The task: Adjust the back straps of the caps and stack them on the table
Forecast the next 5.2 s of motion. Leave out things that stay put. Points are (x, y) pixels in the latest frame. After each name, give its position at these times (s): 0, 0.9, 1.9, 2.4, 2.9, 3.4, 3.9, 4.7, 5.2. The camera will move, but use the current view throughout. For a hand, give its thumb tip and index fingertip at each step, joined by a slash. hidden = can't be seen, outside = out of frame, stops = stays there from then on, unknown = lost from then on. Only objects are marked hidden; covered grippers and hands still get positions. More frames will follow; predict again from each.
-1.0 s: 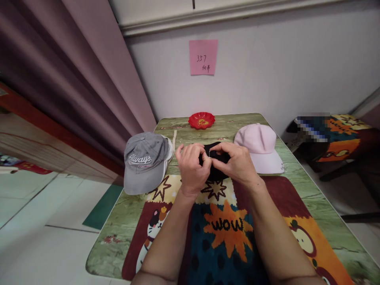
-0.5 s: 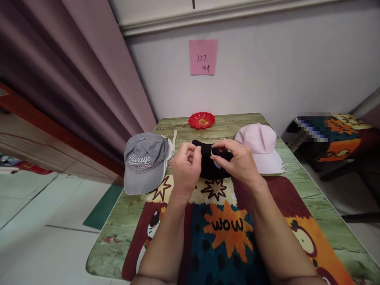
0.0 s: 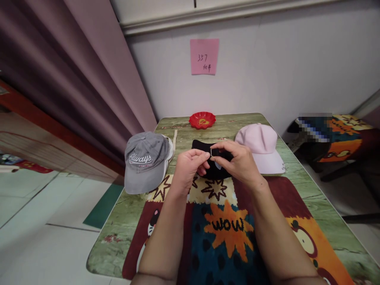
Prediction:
left hand: (213, 153)/(208, 160) (213, 153)/(209, 155) (208, 153)/(208, 153) (214, 161)/(212, 148) (214, 157)/(215, 151) (215, 159)/(215, 150) (214, 159)/(209, 148) (211, 152)/(205, 156) (209, 153)/(206, 159)
right hand: (213, 157)/(211, 150) (214, 155)/(210, 148) (217, 157)/(213, 149) (220, 152)/(218, 156) (218, 153)/(218, 156) (218, 153)/(218, 158) (217, 153)/(217, 157) (213, 157)/(212, 147) (209, 158)/(208, 152)

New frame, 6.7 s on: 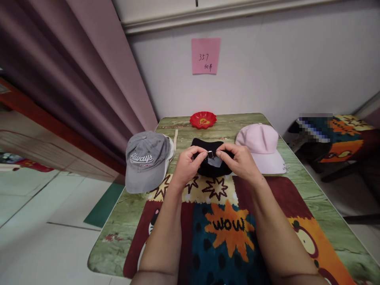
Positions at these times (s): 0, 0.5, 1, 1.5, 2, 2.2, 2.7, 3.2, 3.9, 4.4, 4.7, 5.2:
black baseball cap: (212, 160) (210, 158) (208, 157) (216, 162) (222, 166) (228, 162) (224, 151) (213, 130) (260, 137) (261, 139) (259, 139) (257, 138)
left hand: (208, 153)/(208, 157) (203, 168)/(204, 146) (187, 161)/(194, 157) (192, 153)/(190, 149) (185, 141)/(191, 141) (200, 149)/(204, 146) (204, 156)/(201, 146) (201, 146)/(199, 149) (201, 147)/(200, 149) (201, 147)/(200, 149) (200, 146)/(199, 149) (171, 145)/(163, 141)
right hand: (217, 152)/(217, 156) (217, 152)/(216, 154) (228, 167)/(222, 146) (240, 145)/(240, 142) (247, 135)/(244, 136) (259, 131)/(253, 130) (255, 130)/(250, 130) (242, 137)/(241, 132) (280, 150)/(283, 148) unknown

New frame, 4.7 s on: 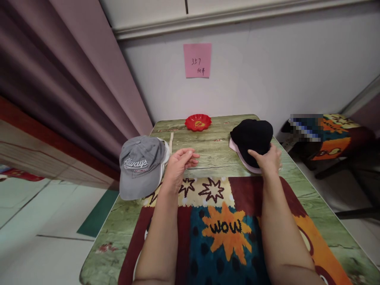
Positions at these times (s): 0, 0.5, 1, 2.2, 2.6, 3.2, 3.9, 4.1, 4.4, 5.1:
gray cap with Always lettering: (141, 165) (141, 165) (141, 165) (200, 159) (210, 151) (209, 154) (208, 170) stops
left hand: (194, 150)/(194, 152) (166, 149)/(158, 145) (143, 157)/(131, 154) (191, 151)/(188, 151) (198, 154)/(190, 155) (196, 167)/(195, 164) (195, 160)/(193, 159) (202, 161)/(197, 164) (197, 165)/(200, 157) (202, 159)/(204, 152)
right hand: (250, 150)/(269, 143) (250, 151)/(267, 144) (253, 144)/(259, 140) (228, 140)/(228, 139) (236, 135)/(232, 137) (229, 141)/(226, 142) (224, 143)/(221, 147) (228, 140)/(222, 146) (227, 139)/(220, 145) (213, 155)/(213, 153)

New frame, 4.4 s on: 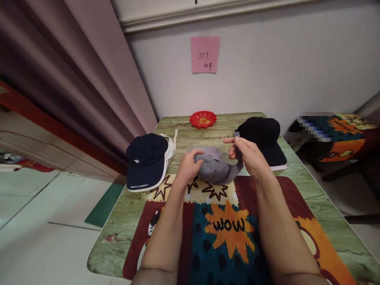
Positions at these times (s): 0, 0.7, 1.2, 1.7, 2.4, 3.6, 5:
left hand: (201, 161)/(204, 154) (207, 156)/(209, 149) (211, 160)/(210, 160) (205, 161)/(209, 153) (218, 155)/(217, 151) (215, 152)/(209, 147) (215, 157)/(211, 152)
right hand: (234, 137)/(225, 142) (219, 152)/(218, 150) (217, 153)/(216, 151) (216, 160)/(215, 158) (214, 148)/(218, 149) (218, 146)/(222, 156) (211, 155)/(212, 150)

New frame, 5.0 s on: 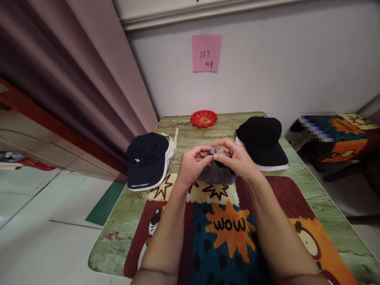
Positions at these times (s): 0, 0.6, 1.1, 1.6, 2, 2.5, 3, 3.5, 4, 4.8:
left hand: (217, 157)/(212, 152) (212, 152)/(207, 158) (199, 150)/(196, 155) (217, 160)/(211, 155) (220, 160)/(213, 153) (217, 157)/(213, 151) (218, 159)/(216, 153) (215, 158)/(217, 154) (217, 159)/(219, 155) (218, 162)/(220, 157)
right hand: (212, 155)/(213, 149) (210, 160)/(208, 153) (210, 161)/(208, 155) (213, 156)/(214, 154) (218, 147)/(220, 155) (220, 148)/(221, 150) (219, 146)/(222, 154) (220, 149)/(225, 153) (220, 153)/(224, 155) (218, 159)/(221, 158)

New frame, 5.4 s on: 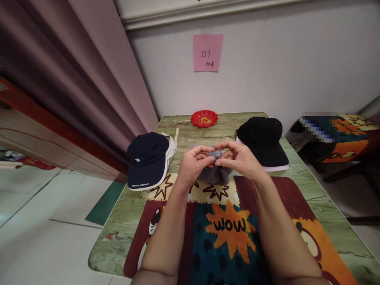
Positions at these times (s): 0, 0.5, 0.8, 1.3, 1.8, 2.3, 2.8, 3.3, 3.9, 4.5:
gray cap with Always lettering: (216, 169) (214, 168) (213, 168) (213, 167) (214, 168) (213, 167) (211, 166) (212, 166) (208, 163) (211, 161)
left hand: (218, 158)/(214, 152) (214, 154)/(212, 151) (211, 153)/(205, 148) (203, 154)/(201, 148) (212, 153)/(213, 156) (212, 155)/(210, 158) (211, 160)/(208, 153) (210, 161)/(208, 154) (197, 172)/(196, 153) (195, 173)/(201, 162)
right hand: (214, 161)/(215, 150) (212, 160)/(211, 153) (212, 159)/(213, 154) (212, 158)/(213, 153) (213, 159)/(210, 152) (216, 154)/(221, 162) (214, 149)/(222, 162) (215, 157)/(216, 159) (223, 167)/(221, 166) (224, 154)/(223, 154)

